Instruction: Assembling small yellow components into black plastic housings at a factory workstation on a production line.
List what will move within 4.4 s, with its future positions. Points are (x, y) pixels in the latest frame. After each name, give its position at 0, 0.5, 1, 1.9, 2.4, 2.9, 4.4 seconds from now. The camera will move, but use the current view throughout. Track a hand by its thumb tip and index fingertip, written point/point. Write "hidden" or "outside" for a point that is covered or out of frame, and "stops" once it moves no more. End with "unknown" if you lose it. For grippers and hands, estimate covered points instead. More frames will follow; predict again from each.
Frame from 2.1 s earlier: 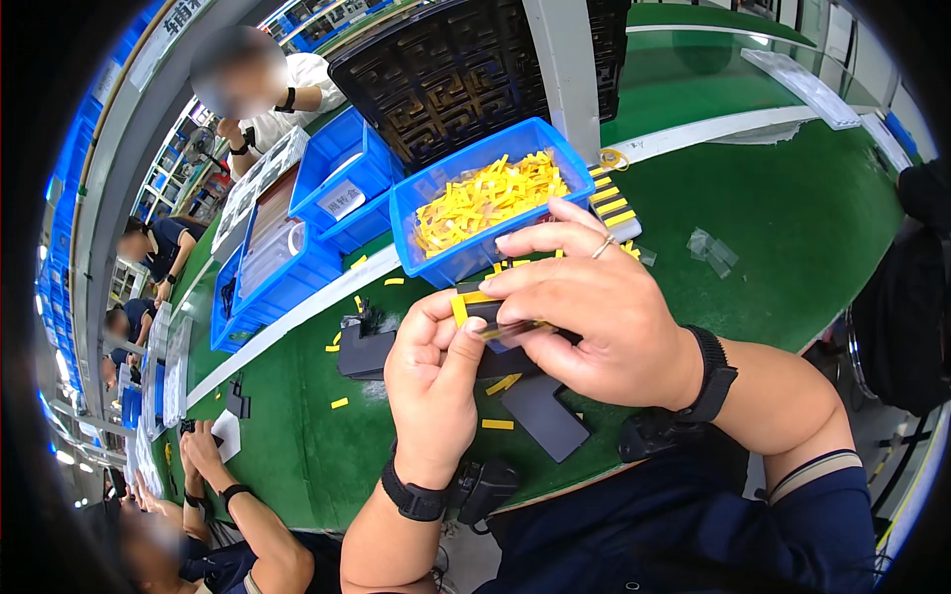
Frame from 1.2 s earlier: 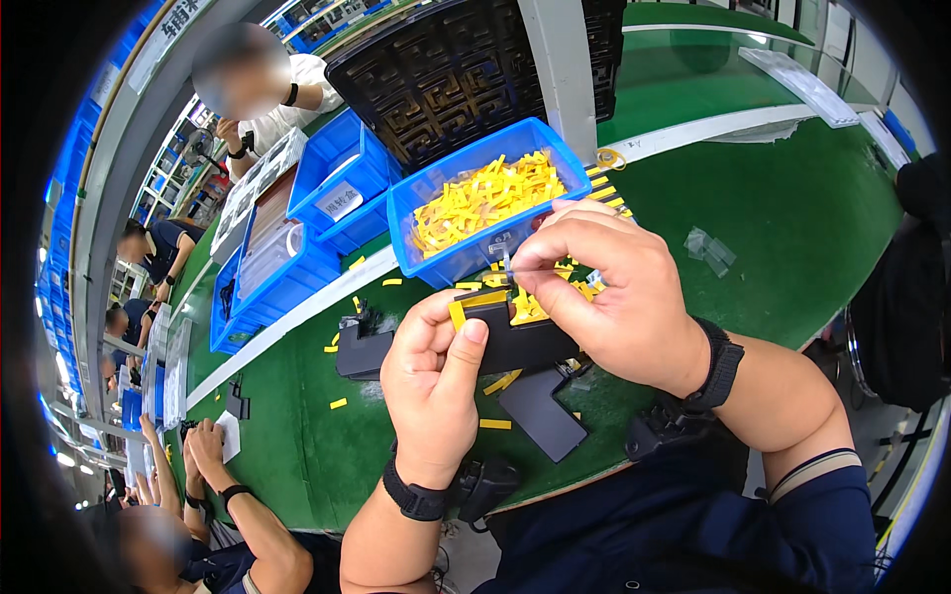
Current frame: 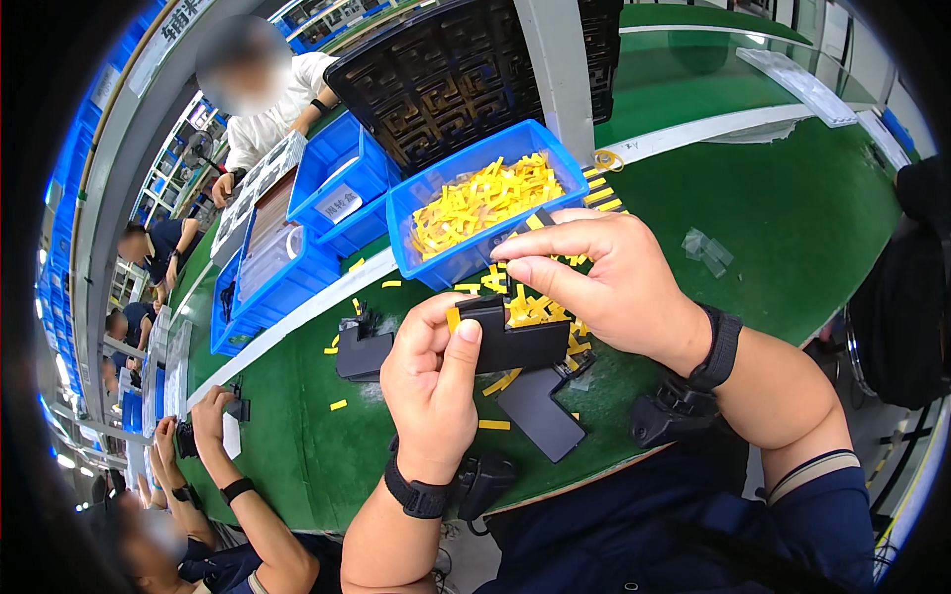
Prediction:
black L-shaped housing: (513, 340) (465, 340) (363, 350) stops
black L-shaped housing: (539, 413) (539, 413) (539, 413) (531, 388) (525, 365) (515, 359) (509, 340)
strip of yellow-tabbed black stickers: (523, 235) (520, 234) (511, 298) (516, 281) (514, 297) (501, 298) (508, 311)
left hand: (472, 324)/(470, 298) (418, 309)/(419, 288) (475, 318)/(462, 290) (528, 360)/(517, 335) (507, 337)/(502, 310) (489, 330)/(482, 304) (492, 329)/(469, 301)
right hand: (522, 266)/(511, 256) (534, 261)/(520, 257) (511, 305)/(486, 253) (518, 289)/(505, 271) (520, 297)/(516, 283) (521, 306)/(522, 287) (519, 316)/(525, 310)

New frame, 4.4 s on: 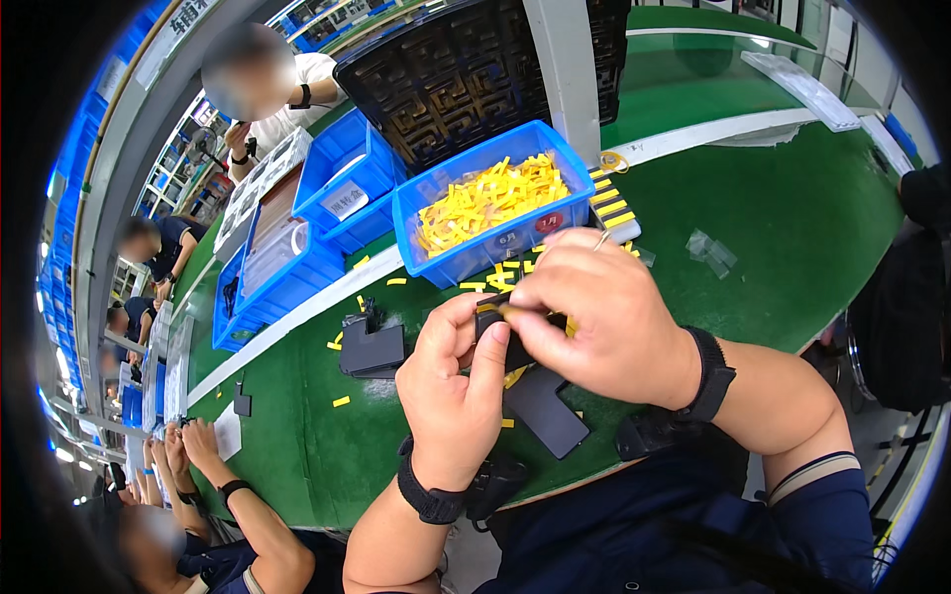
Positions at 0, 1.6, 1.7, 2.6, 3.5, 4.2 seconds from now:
black L-shaped housing: (516, 339) (355, 351) stops
black L-shaped housing: (545, 413) (545, 413) (545, 413) (544, 392) (533, 371) (501, 345)
strip of yellow-tabbed black stickers: (514, 310) (501, 303) (498, 305) (508, 287) (505, 307) (482, 299)
left hand: (497, 328)/(475, 300) (484, 329)/(478, 289) (486, 328)/(480, 292) (542, 373)/(529, 346) (507, 336)/(500, 312) (481, 323)/(471, 295)
right hand: (525, 315)/(531, 310) (515, 318)/(486, 266) (516, 314)/(491, 271) (525, 291)/(518, 280) (524, 312)/(526, 299) (517, 324)/(519, 323)

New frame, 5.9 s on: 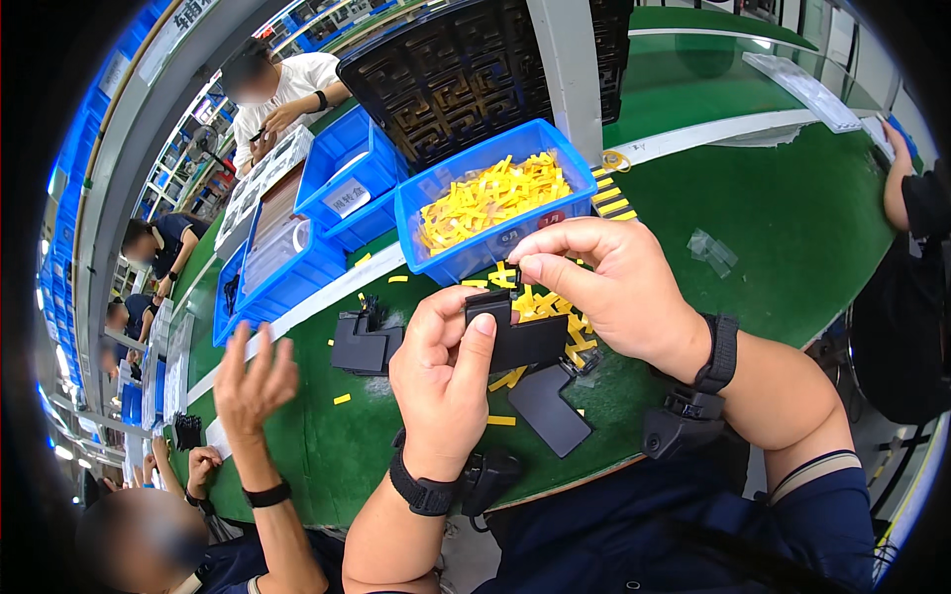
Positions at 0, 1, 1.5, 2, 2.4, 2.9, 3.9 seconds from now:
black L-shaped housing: (516, 336) (379, 333) (345, 360) (345, 360) (345, 360) (345, 360) hidden
strip of yellow-tabbed black stickers: (516, 267) (506, 303) (502, 317) hidden hidden hidden hidden
left hand: (485, 320)/(479, 291) (344, 303)/(342, 285) (490, 331)/(489, 305) (480, 358)/(484, 324) (471, 359)/(467, 338) (460, 300)/(450, 292) (427, 219)/(426, 207)
right hand: (530, 264)/(520, 261) (531, 301)/(528, 299) (521, 319)/(518, 315) (533, 287)/(530, 282) (538, 292)/(533, 283) (546, 284)/(542, 270) (842, 153)/(841, 153)

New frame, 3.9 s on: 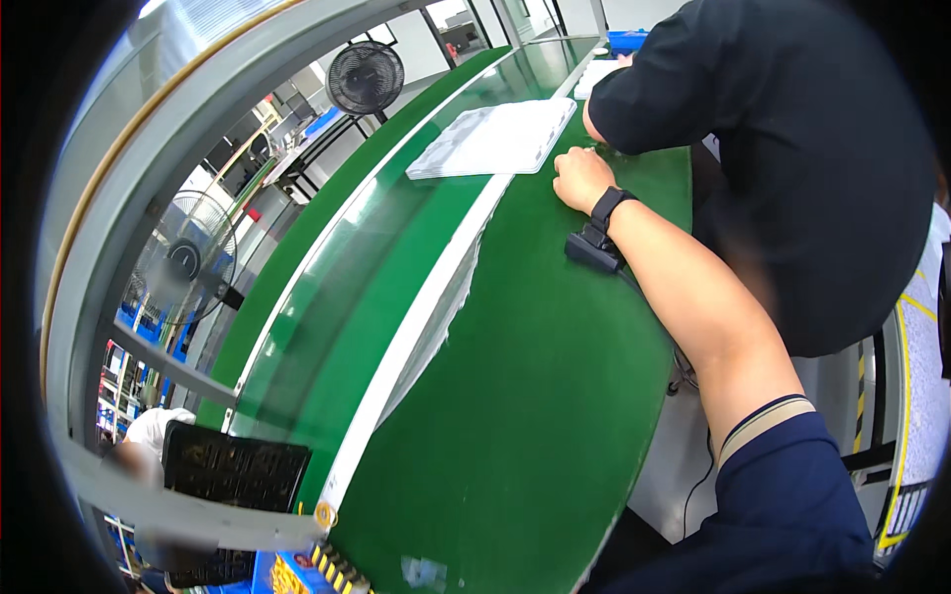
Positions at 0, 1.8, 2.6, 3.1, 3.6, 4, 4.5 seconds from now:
right hand: (564, 179)/(563, 176) (507, 281)/(517, 246) (512, 253)/(518, 223) (512, 246)/(519, 216) (553, 171)/(568, 161) (580, 127)/(587, 117) (622, 110)/(630, 109)

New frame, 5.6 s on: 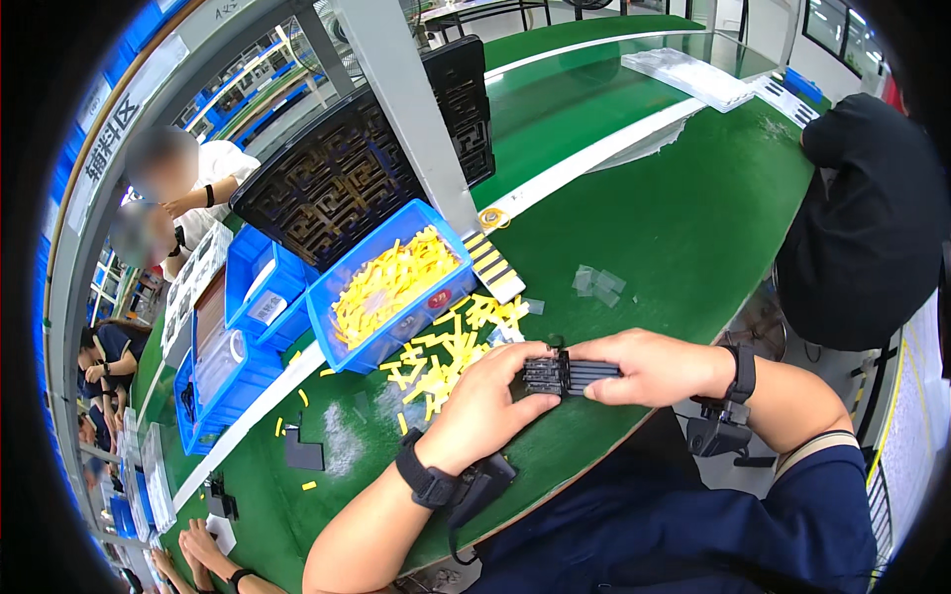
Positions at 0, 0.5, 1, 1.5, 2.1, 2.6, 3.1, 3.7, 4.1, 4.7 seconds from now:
stack of black housings: (572, 374) (568, 363) (476, 462) (486, 449) (464, 459) stops
black L-shaped housing: hidden hidden hidden hidden (460, 456) (460, 456) (460, 456) (447, 437) (446, 424) (443, 425)
strip of yellow-tabbed black stickers: hidden hidden (492, 277) (492, 277) (492, 239) (387, 335) (428, 311) (430, 344) (434, 360) (433, 374)
left hand: (552, 400)/(545, 346) (562, 385)/(539, 316) (471, 435)/(468, 401) (500, 475)/(476, 385) (415, 391)/(384, 347) (401, 388)/(377, 359) (410, 407)/(391, 386) (427, 412)/(420, 393) (421, 402)/(411, 382) (422, 402)/(408, 380)
right hand: (596, 394)/(568, 359) (581, 321)/(559, 310) (545, 339)/(523, 340) (457, 238)/(456, 242) (495, 229)/(507, 228) (397, 351)/(404, 350) (411, 337)/(403, 320) (414, 372)/(404, 354) (420, 379)/(412, 363) (420, 381)/(420, 371)

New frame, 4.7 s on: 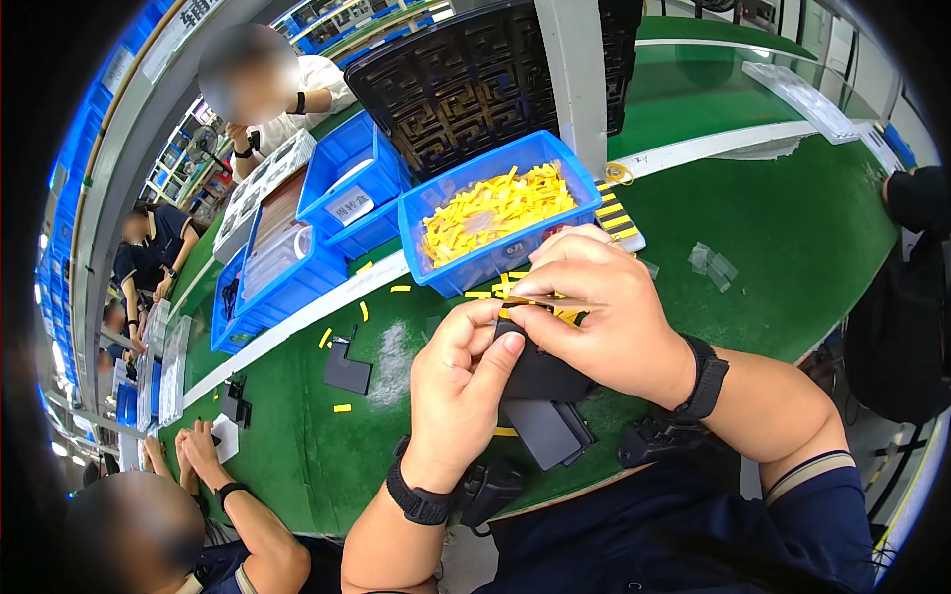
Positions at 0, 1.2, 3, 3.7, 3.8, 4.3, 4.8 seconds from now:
black L-shaped housing: (538, 367) (523, 354) (524, 356) (452, 343) (391, 351) (377, 346) (377, 346)
strip of yellow-tabbed black stickers: (551, 303) (562, 341) (543, 222) (549, 218) (534, 233) (525, 275) (565, 243)
left hand: (519, 336)/(508, 308) (512, 335)/(494, 290) (481, 316)/(489, 303) (414, 303)/(421, 297) (370, 311)/(370, 305) (498, 323)/(489, 291) (503, 368)/(485, 323)
right hand: (530, 308)/(534, 297) (530, 320)/(530, 306) (541, 275)/(534, 265) (546, 260)/(531, 243) (545, 263)/(527, 222) (524, 303)/(522, 199) (535, 264)/(541, 240)

